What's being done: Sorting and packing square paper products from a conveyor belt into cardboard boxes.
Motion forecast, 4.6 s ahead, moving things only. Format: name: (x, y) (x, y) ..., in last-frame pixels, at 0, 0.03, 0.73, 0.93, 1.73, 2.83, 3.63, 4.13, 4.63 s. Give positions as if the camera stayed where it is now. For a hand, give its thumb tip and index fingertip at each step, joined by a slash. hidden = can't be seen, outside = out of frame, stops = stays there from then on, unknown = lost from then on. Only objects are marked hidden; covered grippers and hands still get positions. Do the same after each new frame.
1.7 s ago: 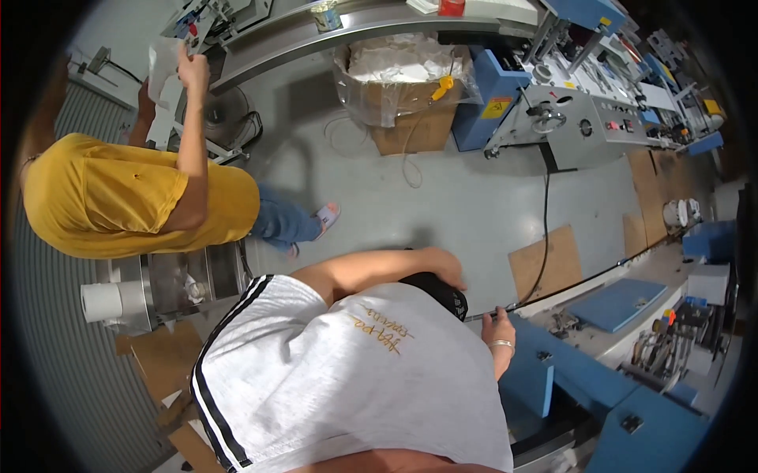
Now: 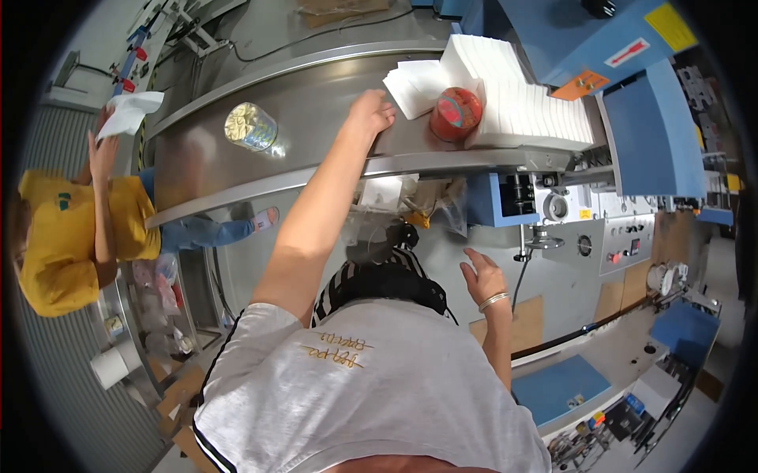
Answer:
small bunch of folded white napkins: (415, 88) (415, 88) (428, 74) (425, 70) (434, 70) (424, 64) (415, 70) (419, 71) (427, 65)
left hand: (378, 92)/(382, 96) (380, 89)/(384, 93) (430, 72)/(428, 73) (429, 68)/(428, 71) (438, 71)/(442, 70) (428, 65)/(423, 53) (412, 68)/(413, 64) (416, 70)/(415, 67) (430, 63)/(432, 64)
right hand: (463, 266)/(466, 252) (465, 263)/(468, 249) (457, 238)/(461, 223) (449, 235)/(455, 220) (465, 72)/(471, 68) (437, 93)/(448, 84) (424, 103)/(433, 87) (436, 95)/(439, 84) (443, 74)/(457, 68)

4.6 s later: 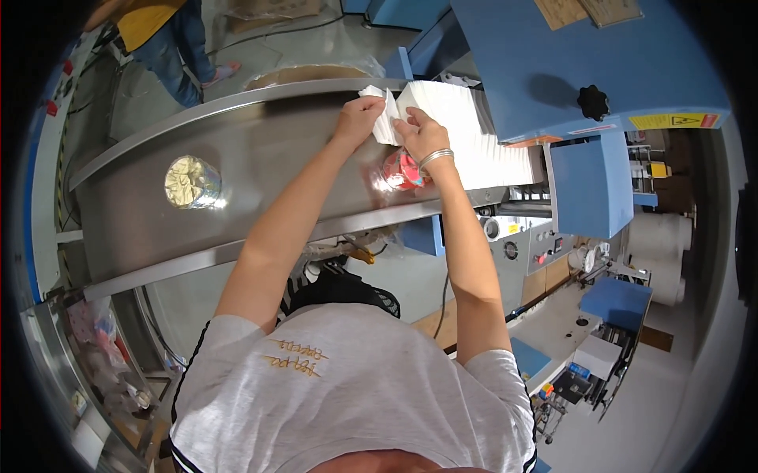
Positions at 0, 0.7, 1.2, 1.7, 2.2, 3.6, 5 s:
gold-topped can: (193, 183) (193, 183) (193, 183) (193, 183) (193, 183) (391, 118) (325, 206)
small bunch of folded white napkins: (384, 115) (400, 110) (393, 113) (404, 108) (413, 110) (405, 103) hidden
white printed napkin: hidden hidden hidden (340, 31) (78, 184) (214, 5) hidden
left hand: (380, 105)/(381, 104) (396, 105)/(399, 103) (402, 114)/(375, 83) (396, 98)/(400, 99) (418, 81)/(413, 86) (393, 133)/(391, 100) (162, 380)/(157, 372)
right hand: (397, 123)/(409, 113) (415, 116)/(417, 108) (405, 115)/(421, 113) (421, 108)/(424, 104) (419, 109)/(430, 107) (419, 116)/(413, 105) (179, 273)/(173, 248)

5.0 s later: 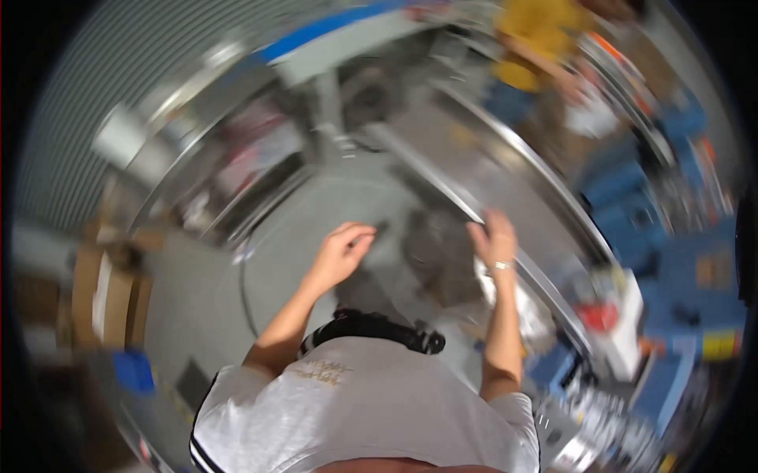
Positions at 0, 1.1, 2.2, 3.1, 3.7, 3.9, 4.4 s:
left hand: (368, 241)/(371, 233) (226, 76)/(225, 76) (250, 109)/(244, 96) (256, 116)/(249, 104) stops
right hand: (474, 227)/(488, 213) (318, 115)/(317, 108) (260, 89)/(267, 84) (262, 89)/(264, 84) (261, 88)/(260, 82) (260, 86)/(260, 83) (260, 77)/(262, 76)

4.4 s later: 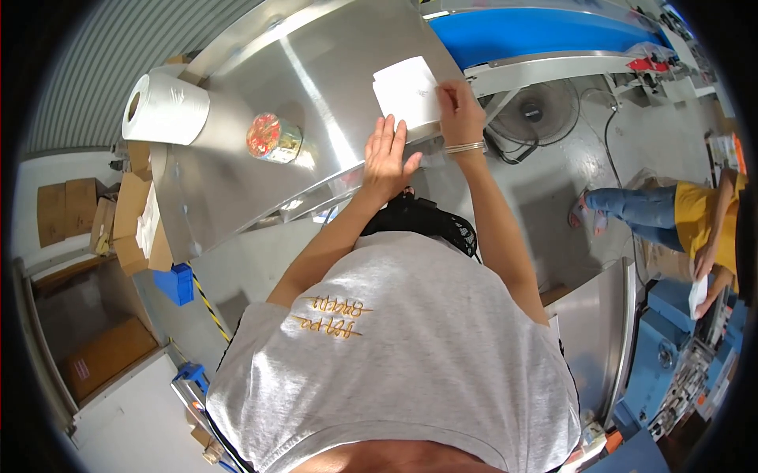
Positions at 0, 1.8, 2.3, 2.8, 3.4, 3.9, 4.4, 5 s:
white printed napkin: (409, 91) (587, 236) (584, 270) (618, 297) (614, 324) (606, 307) (605, 292) (603, 297)
left hand: (417, 158)/(403, 124) (582, 216)/(587, 219) (582, 250)/(585, 252) (630, 264)/(623, 273) (624, 298)/(620, 301) (617, 281)/(615, 283) (617, 266)/(616, 275) (617, 274)/(616, 280)
right hand: (437, 93)/(440, 91) (598, 380)/(599, 385) (593, 303)/(594, 292) (617, 326)/(627, 325) (606, 351)/(617, 357) (596, 332)/(609, 333) (588, 316)/(609, 316) (588, 316)/(608, 316)

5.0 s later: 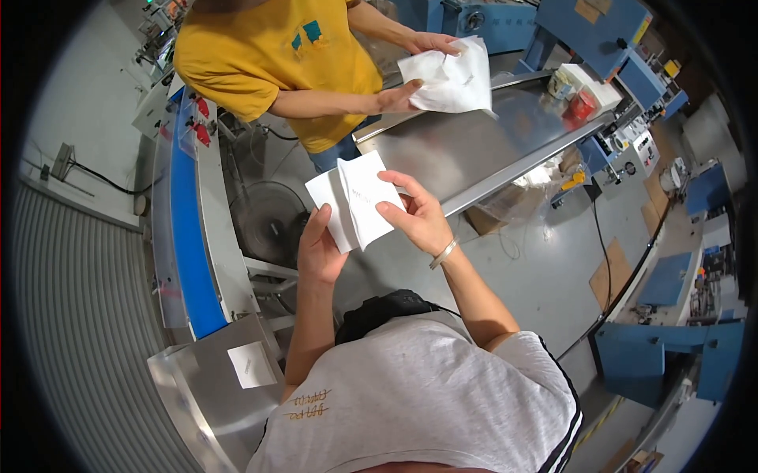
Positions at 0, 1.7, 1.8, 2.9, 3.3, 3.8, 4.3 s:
white printed napkin: (358, 200) (362, 189) (365, 188) (374, 178) (384, 175) (394, 177) (400, 178)
left hand: (323, 203)/(340, 188) (354, 201)/(360, 183) (352, 202)/(358, 183) (304, 194)/(320, 179) (317, 184)/(340, 176) (331, 187)/(348, 176) (341, 189)/(352, 171)
right hand: (383, 208)/(382, 178) (376, 214)/(383, 175) (386, 198)/(391, 171) (446, 157)/(431, 150) (458, 153)/(446, 145) (462, 158)/(451, 146) (464, 162)/(455, 154)

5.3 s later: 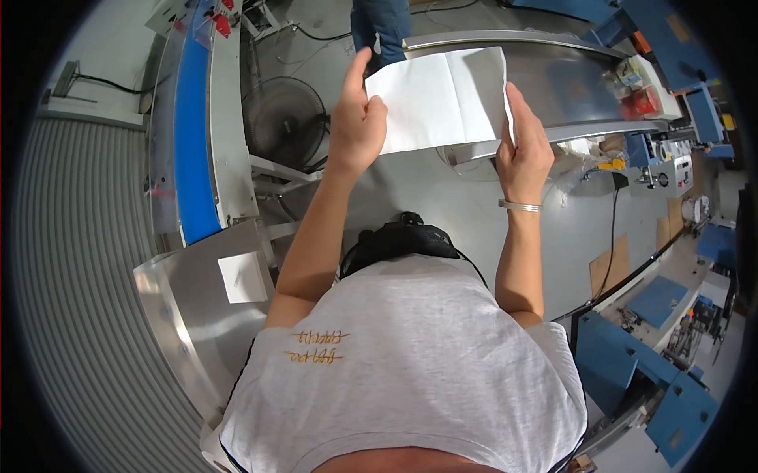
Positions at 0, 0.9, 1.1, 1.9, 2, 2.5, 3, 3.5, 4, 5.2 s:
white printed napkin: (441, 99) (456, 101) (456, 107) (467, 109) (474, 108) (460, 99) (512, 100) (516, 114) (506, 111) (448, 156)
left hand: (376, 101)/(369, 63) (403, 117)/(418, 93) (399, 125)/(424, 104) (411, 132)/(450, 104) (412, 133)/(451, 103) (445, 126)/(444, 95) (455, 114)/(452, 66) (455, 113)/(434, 71) (430, 100)/(450, 99) (406, 118)/(425, 97)
right hand: (513, 127)/(512, 89) (500, 121)/(510, 104) (494, 122)/(503, 106) (491, 125)/(498, 116) (496, 123)/(496, 119) (444, 130)/(482, 103) (510, 111)/(503, 105) (515, 118)/(517, 108) (507, 121)/(511, 114) (484, 124)/(472, 104)

